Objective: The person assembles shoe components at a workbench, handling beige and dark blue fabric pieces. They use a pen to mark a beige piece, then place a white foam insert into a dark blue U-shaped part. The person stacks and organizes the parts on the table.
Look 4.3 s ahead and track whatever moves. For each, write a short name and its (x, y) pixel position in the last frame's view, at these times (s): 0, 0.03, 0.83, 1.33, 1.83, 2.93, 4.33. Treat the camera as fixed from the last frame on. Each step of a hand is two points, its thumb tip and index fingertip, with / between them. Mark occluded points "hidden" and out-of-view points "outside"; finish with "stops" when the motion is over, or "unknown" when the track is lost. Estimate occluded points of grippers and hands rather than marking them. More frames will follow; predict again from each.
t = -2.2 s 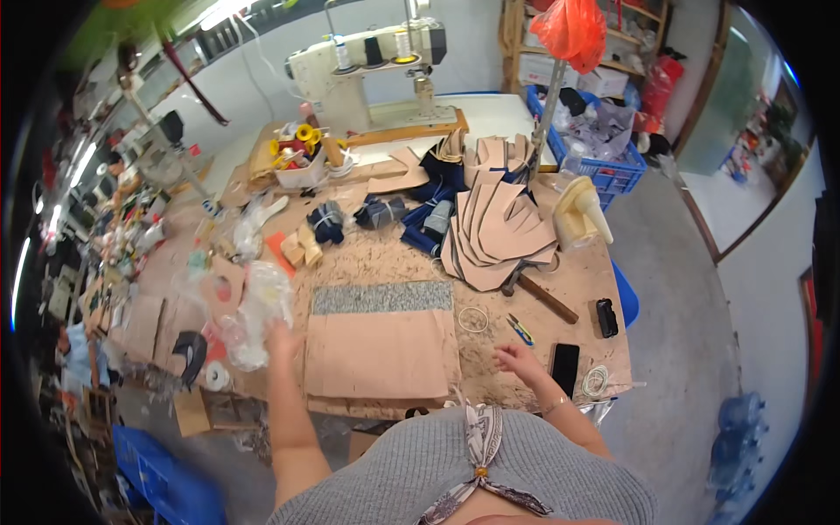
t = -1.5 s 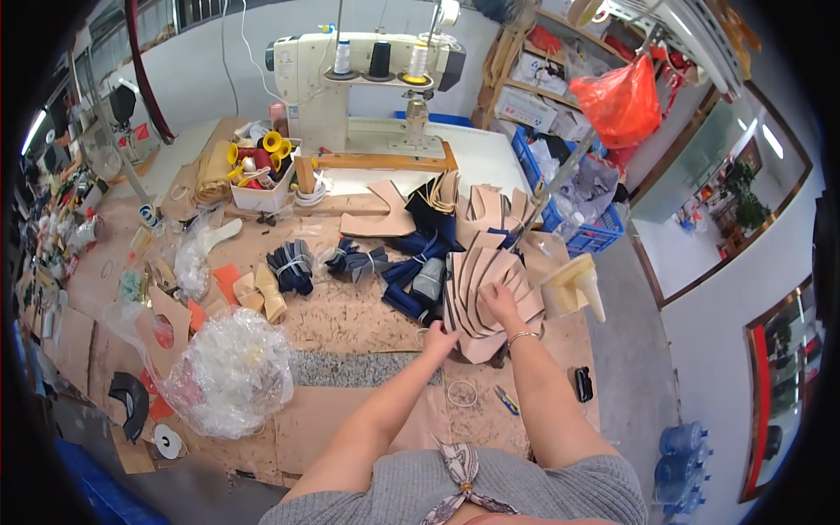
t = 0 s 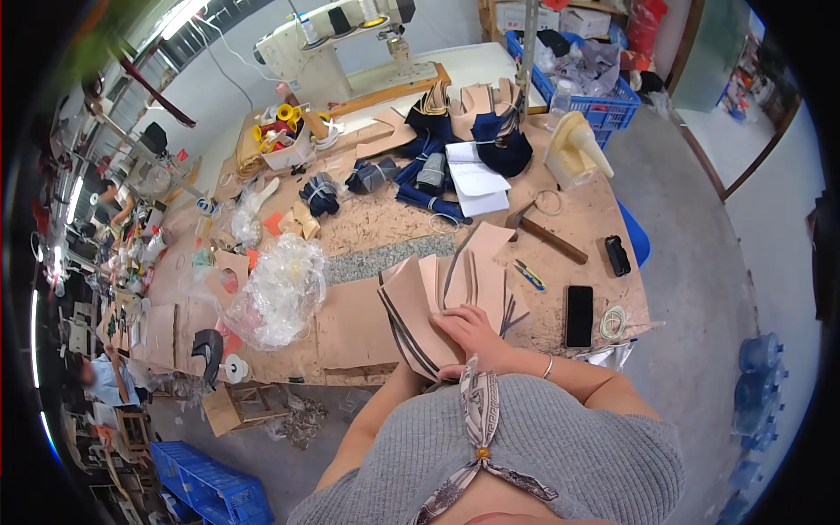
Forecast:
large stack of beige and navy U-shaped pieces: (444, 308) (444, 307) (474, 280) (481, 293) (450, 285) (449, 286) (397, 277)
right hand: (445, 379)/(436, 319) (446, 379)/(437, 320) (456, 352)/(450, 288) (487, 290)/(488, 268) (489, 266)/(495, 243) (613, 352)/(617, 349) (459, 301)/(461, 300)

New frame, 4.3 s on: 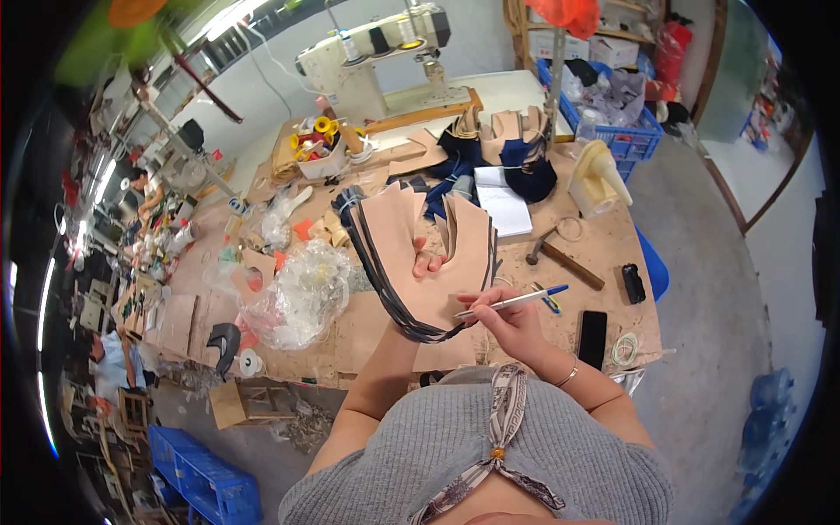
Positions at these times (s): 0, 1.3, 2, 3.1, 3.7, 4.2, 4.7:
white pen with blue cap: (514, 301) (509, 314) (518, 313) (519, 312) (512, 327) stops
right hand: (476, 312)/(478, 311) (461, 319)/(465, 316) (471, 314)/(477, 313) (475, 310)/(482, 309) (460, 324)/(463, 322) stops

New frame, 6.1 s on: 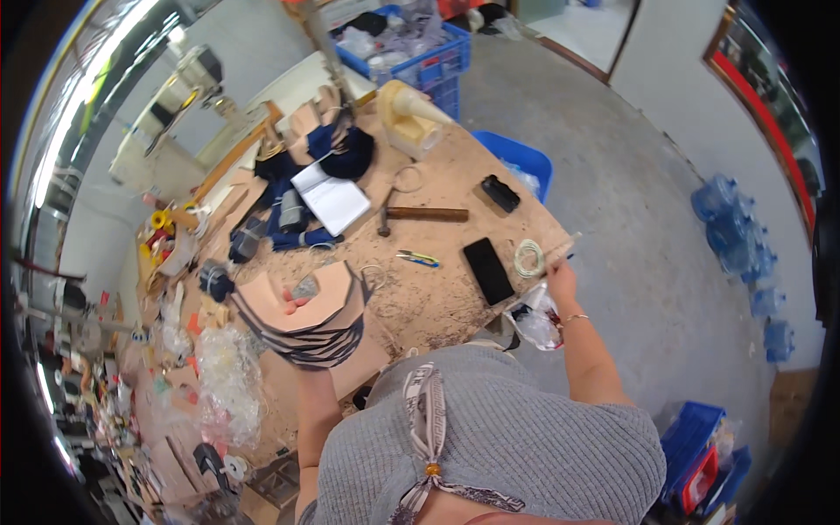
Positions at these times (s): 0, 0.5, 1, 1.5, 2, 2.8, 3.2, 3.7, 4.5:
large stack of beige and navy U-shaped pieces: (304, 322) (306, 342) (309, 356) (312, 347) (338, 331) (328, 328) (301, 328) (312, 350) (322, 355)
banded bundle of beige and navy U-shaped pieces: (273, 157) (273, 157) (273, 157) (273, 157) (273, 157) (273, 157) (273, 157) (270, 158) (308, 130)
white rubber band: (371, 277) (371, 277) (371, 277) (337, 302) hidden hidden hidden (314, 327) (317, 329)
left hand: (282, 306)/(287, 302) (263, 351)/(283, 318) (289, 364)/(303, 348) (294, 359)/(307, 337) (332, 348)/(329, 322) (310, 347)/(320, 319) (279, 311)/(291, 305) (335, 326)/(297, 324) (340, 328)/(302, 325)
right hand: (548, 266)/(553, 267) (511, 281)/(518, 270) (353, 345)/(334, 326) (349, 306)/(351, 302) (336, 258)/(326, 257) (332, 280)/(307, 253) (298, 322)/(265, 315) (267, 192)/(268, 162) (323, 87)/(332, 81)

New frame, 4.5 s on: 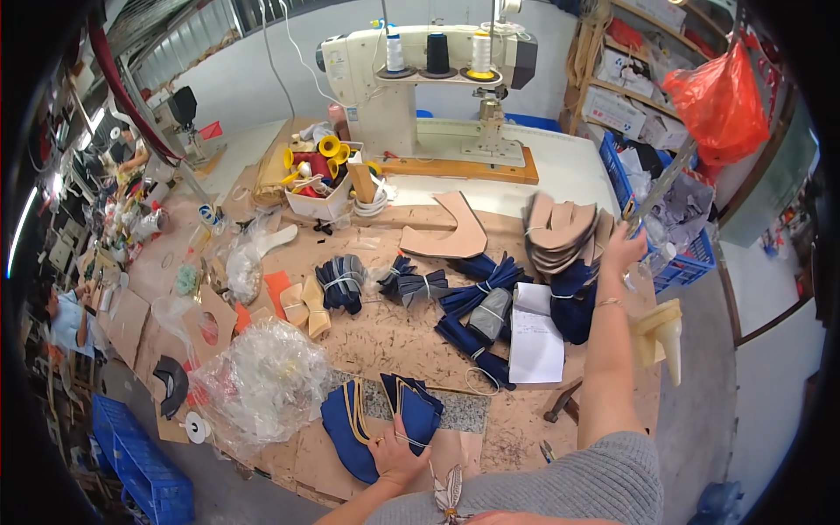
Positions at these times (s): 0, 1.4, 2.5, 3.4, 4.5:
large stack of beige and navy U-shaped pieces: (378, 433) (392, 444) outside stops
banded bundle of beige and navy U-shaped pieces: (560, 236) (510, 237) stops
single beige U-shaped piece with navy backing: (454, 238) (533, 395) outside outside outside
left hand: (428, 447)/(396, 415) (425, 429)/(396, 400) outside outside outside/(457, 491)
right hand: (617, 221)/(625, 221) (559, 413)/(547, 416) outside outside (534, 512)/(526, 507)

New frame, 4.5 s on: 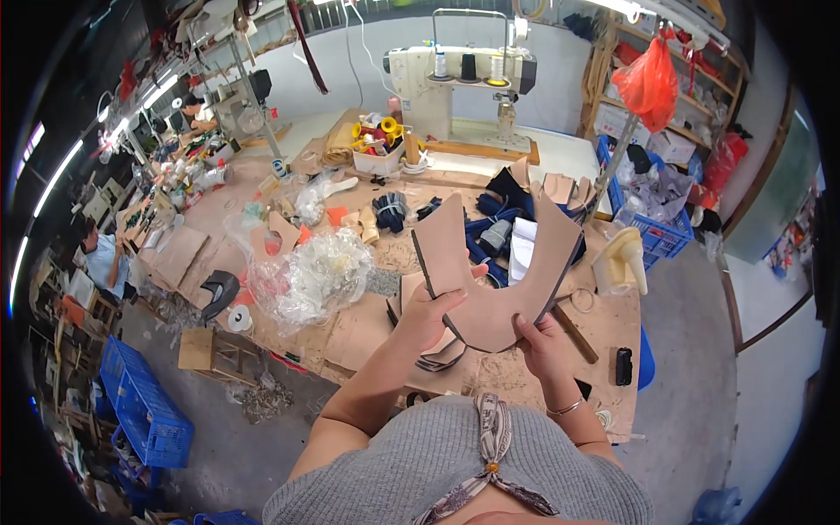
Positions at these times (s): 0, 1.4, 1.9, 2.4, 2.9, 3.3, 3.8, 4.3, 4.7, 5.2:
large stack of beige and navy U-shaped pieces: (430, 339) (436, 327) (435, 326) (435, 321) (435, 322) (431, 319) (448, 319) (418, 325) (414, 328) (409, 337)
single beige U-shaped piece with navy backing: (493, 308) (534, 324) (525, 358) stops
left hand: (464, 294)/(466, 255) (405, 320)/(393, 310) (455, 342)/(440, 312) (463, 349)/(448, 310) (461, 351)/(448, 310) (457, 342)/(440, 299) (448, 325)/(452, 309) (451, 351)/(429, 308) (448, 359)/(430, 322) (445, 367)/(426, 333)
right hand: (522, 316)/(516, 314) (538, 338)/(539, 334) (525, 375)/(526, 374) (524, 374)/(523, 373) (524, 374)/(523, 373) (521, 377)/(517, 384) (494, 353)/(487, 351) (458, 378)/(457, 369) (490, 323)/(489, 322) (505, 204)/(512, 182)

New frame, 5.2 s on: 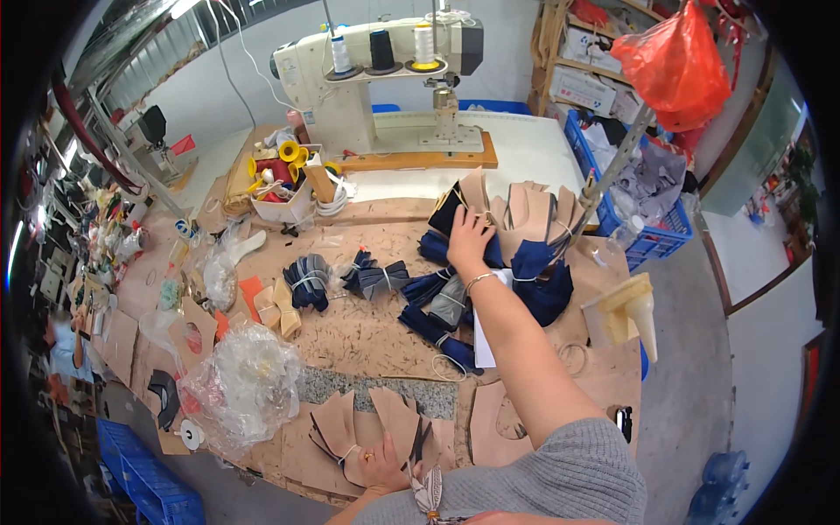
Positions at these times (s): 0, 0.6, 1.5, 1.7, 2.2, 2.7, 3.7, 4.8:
large stack of beige and navy U-shaped pieces: (367, 440) (365, 439) (369, 441) (369, 441) (369, 440) (369, 445) outside outside
banded bundle of beige and navy U-shaped pieces: (463, 213) (518, 223) (522, 225) (522, 225) (522, 198) (506, 238) (418, 465) (439, 496)
left hand: (417, 463)/(386, 435) (418, 464)/(388, 435) (419, 464)/(388, 436) (419, 465)/(389, 436) (419, 464)/(389, 434) (416, 452)/(386, 424) (383, 471)/(405, 437) (423, 472)/(421, 444)
right hand: (460, 238)/(466, 208) (533, 219)/(546, 217) (534, 228)/(541, 222) (535, 227)/(540, 219) (541, 201)/(544, 188) (538, 253)/(529, 230) (463, 474)/(466, 449) (454, 514)/(465, 484)

